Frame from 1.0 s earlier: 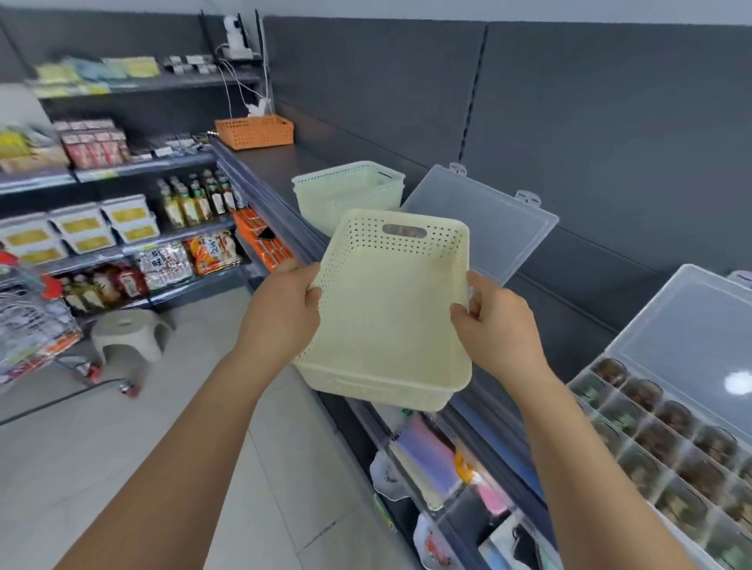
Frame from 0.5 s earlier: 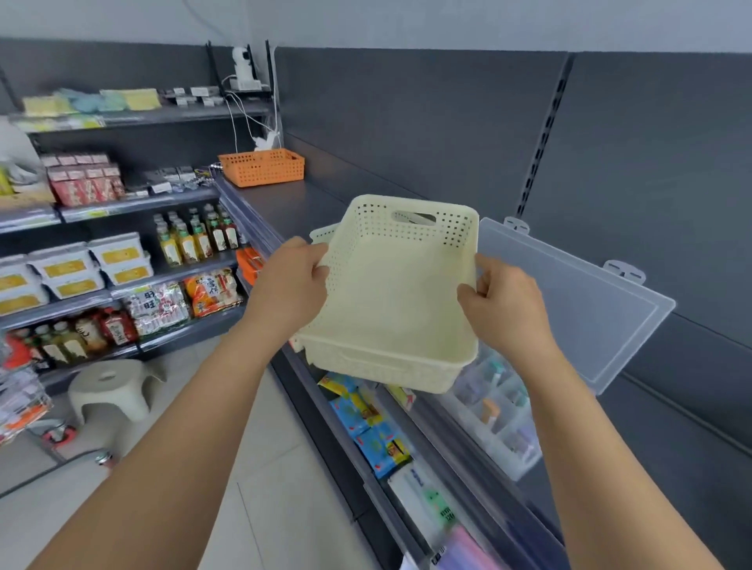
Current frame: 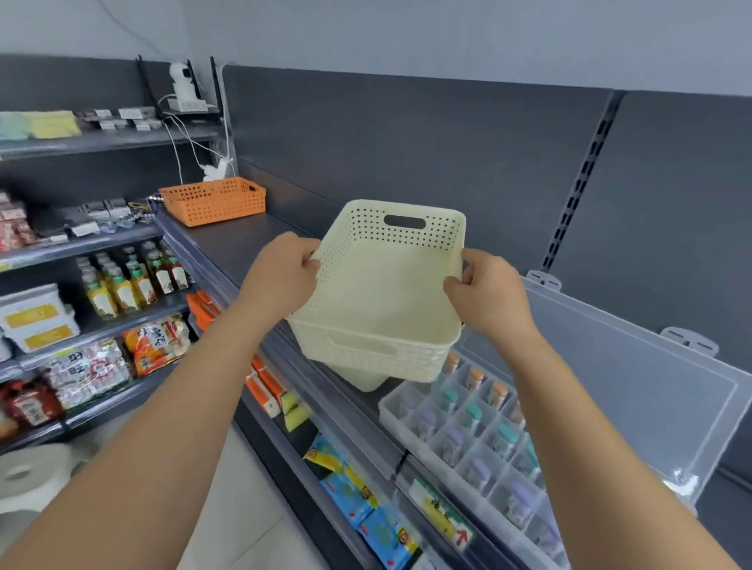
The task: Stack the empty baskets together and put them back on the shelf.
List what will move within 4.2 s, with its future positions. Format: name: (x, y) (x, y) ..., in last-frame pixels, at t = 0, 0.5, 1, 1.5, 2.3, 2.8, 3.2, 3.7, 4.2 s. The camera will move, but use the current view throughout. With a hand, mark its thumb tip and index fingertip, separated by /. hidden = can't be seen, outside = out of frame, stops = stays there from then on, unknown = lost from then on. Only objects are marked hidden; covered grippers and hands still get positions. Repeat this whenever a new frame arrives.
cream perforated plastic basket: (383, 289) (356, 276) (363, 281) (373, 289) (346, 280) (259, 229) (228, 213) (235, 205) (233, 206)
pale green-cream plastic basket: (362, 376) (362, 376) (362, 376) (362, 376) (252, 271) (134, 201) (113, 178) (144, 169) (148, 179)
left hand: (312, 253)/(315, 263) (315, 242)/(309, 250) (330, 250)/(318, 253) (338, 259)/(339, 267) (308, 257)/(328, 249) (228, 210)/(245, 201) (205, 197)/(210, 186) (217, 190)/(230, 186) (219, 192)/(231, 193)
right hand: (460, 281)/(463, 285) (418, 281)/(414, 281) (423, 297)/(415, 291) (424, 303)/(421, 301) (391, 282)/(402, 264) (295, 228)/(310, 214) (258, 211)/(271, 197) (256, 200)/(270, 192) (244, 198)/(261, 196)

